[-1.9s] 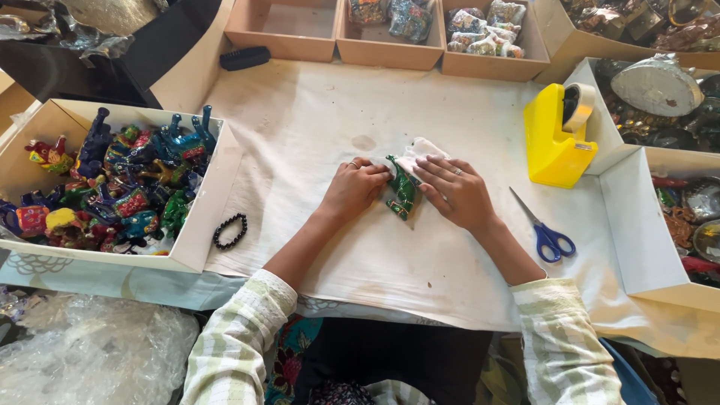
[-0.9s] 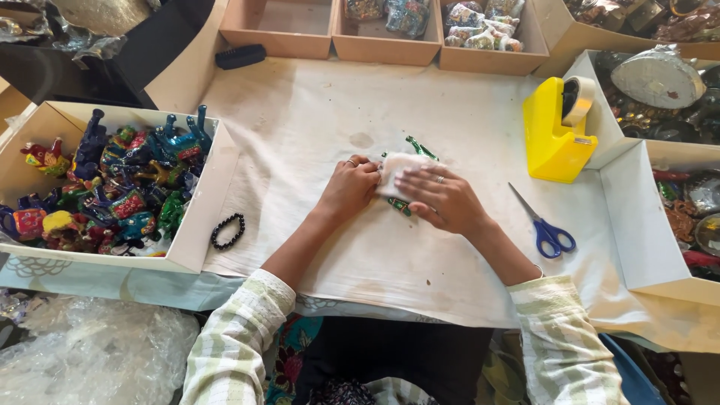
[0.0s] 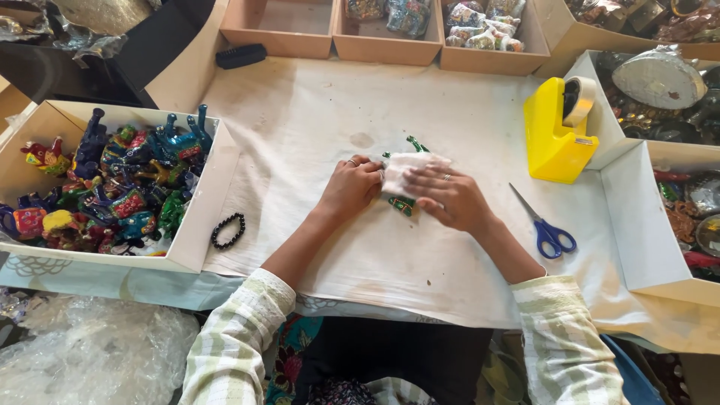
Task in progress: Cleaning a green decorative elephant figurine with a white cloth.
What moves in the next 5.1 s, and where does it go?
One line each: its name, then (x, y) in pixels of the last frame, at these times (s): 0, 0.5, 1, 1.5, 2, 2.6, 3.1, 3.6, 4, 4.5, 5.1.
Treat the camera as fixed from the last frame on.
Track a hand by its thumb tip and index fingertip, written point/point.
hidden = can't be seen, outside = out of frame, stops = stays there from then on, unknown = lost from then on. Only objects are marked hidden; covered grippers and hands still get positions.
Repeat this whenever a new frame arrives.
white cleaning cloth: (405, 173) (417, 154) (410, 156) (406, 159) (406, 166) (415, 159) (416, 159) (412, 162) (405, 171) stops
right hand: (416, 198)/(405, 184) (425, 183)/(416, 164) (414, 190)/(405, 164) (412, 189)/(402, 170) (412, 193)/(402, 178) (418, 186)/(408, 163) (419, 183)/(407, 164) (417, 183)/(406, 167) (409, 197)/(398, 183) (413, 196)/(402, 176) (410, 199)/(396, 185)

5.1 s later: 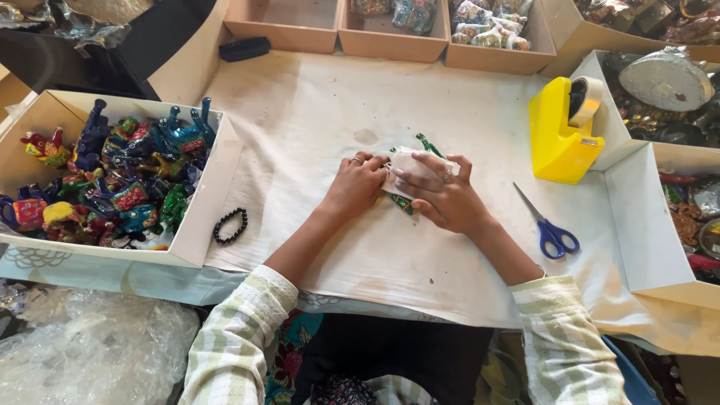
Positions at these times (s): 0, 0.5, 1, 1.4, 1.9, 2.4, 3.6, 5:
white cleaning cloth: (409, 171) (411, 169) (427, 150) (416, 162) (424, 153) (426, 152) (430, 151) (414, 160)
right hand: (414, 198)/(400, 183) (420, 193)/(406, 178) (427, 176)/(418, 156) (417, 189)/(408, 167) (425, 179)/(415, 160) (426, 177)/(416, 159) (431, 173)/(423, 162) (413, 189)/(407, 167)

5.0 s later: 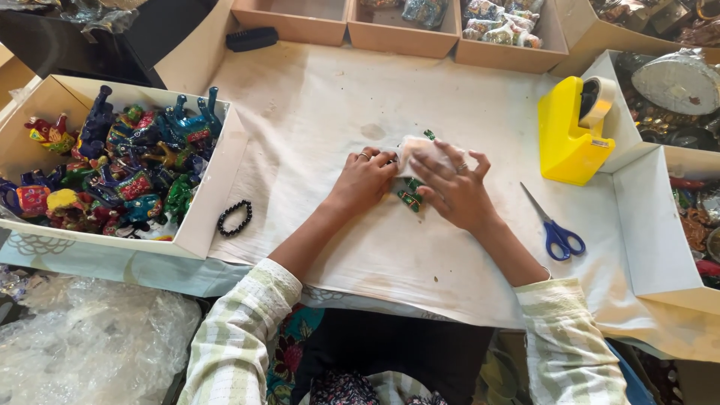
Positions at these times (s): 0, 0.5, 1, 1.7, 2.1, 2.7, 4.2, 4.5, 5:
white cleaning cloth: (421, 156) (416, 162) (413, 163) (433, 144) (416, 168) (421, 159) (422, 165) (439, 165) (417, 168)
right hand: (420, 186)/(414, 164) (416, 194)/(408, 171) (416, 195)/(408, 174) (435, 173)/(428, 155) (421, 196)/(411, 187) (432, 180)/(423, 171) (432, 187)/(423, 175) (438, 178)/(432, 168) (428, 188)/(416, 174)

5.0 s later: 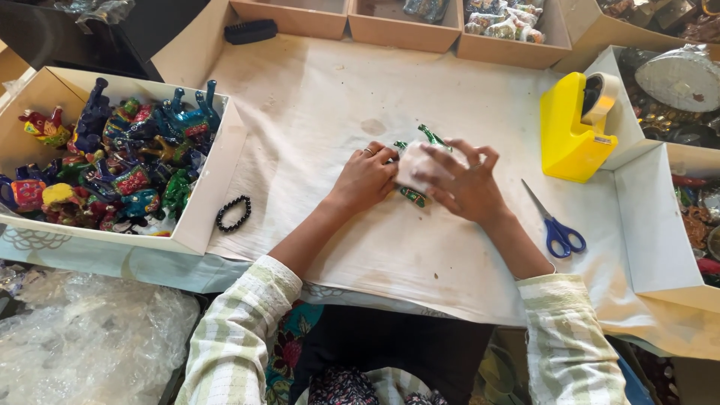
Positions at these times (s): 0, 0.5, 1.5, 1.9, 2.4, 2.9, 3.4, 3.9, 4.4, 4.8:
green decorative animal figurine: (416, 177) (416, 175) (418, 176) (423, 167) (423, 159) (420, 150) (422, 149) (420, 164) (415, 185) (412, 186)
white cleaning cloth: (417, 165) (416, 166) (418, 161) (448, 141) (434, 174) (427, 179) (433, 177) (416, 175) (420, 158) (431, 157)
left hand: (393, 182)/(392, 173) (393, 182)/(392, 174) (395, 180)/(396, 170) (397, 178)/(402, 162) (398, 179)/(400, 170) (395, 180)/(400, 171) (397, 177)/(402, 169) (380, 173)/(396, 171) (381, 172)/(394, 174) (380, 174)/(399, 172)
right hand: (428, 185)/(416, 171) (425, 191)/(411, 173) (427, 189)/(413, 171) (449, 163)/(441, 142) (448, 167)/(431, 180) (438, 184)/(427, 191) (444, 182)/(434, 188) (430, 191)/(418, 179) (431, 182)/(421, 161) (441, 176)/(430, 162)

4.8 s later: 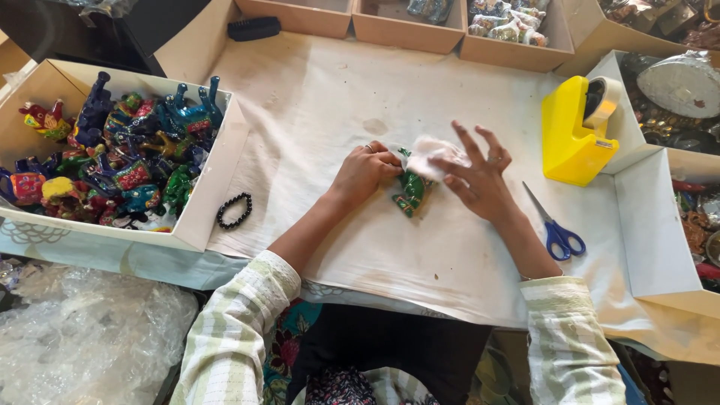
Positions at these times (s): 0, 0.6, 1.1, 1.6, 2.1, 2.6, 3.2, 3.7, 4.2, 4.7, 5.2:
green decorative animal figurine: (413, 186) (418, 201) (413, 200) (417, 187) (417, 186) (419, 185) (428, 178) (424, 181) stops
white cleaning cloth: (433, 158) (426, 168) (432, 176) (447, 165) (446, 161) stops
left hand: (381, 174)/(401, 172) (390, 189)/(404, 189) (387, 182)/(396, 179) (384, 175)/(402, 171) (387, 177)/(402, 172) (388, 175)/(401, 169) (415, 224)/(417, 222) (430, 229)/(430, 225) (430, 282)/(439, 279) (433, 271)/(438, 269) (297, 102)/(302, 99)
right hand: (443, 176)/(432, 162) (433, 185)/(417, 168) (442, 191)/(425, 179) (455, 170)/(440, 162) (447, 168)/(446, 157) (452, 167)/(453, 164) stops

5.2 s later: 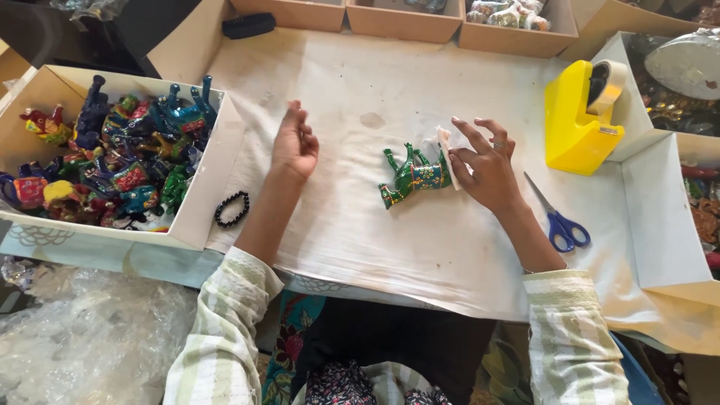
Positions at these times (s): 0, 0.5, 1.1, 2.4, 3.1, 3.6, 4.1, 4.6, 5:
left hand: (293, 101)/(299, 98) (425, 262)/(436, 257) (388, 167)/(399, 153) (393, 157)/(389, 142) (336, 129)/(310, 107) (409, 135)/(418, 114) (338, 148)/(311, 115) (317, 86)/(279, 65) (271, 62)/(230, 58)

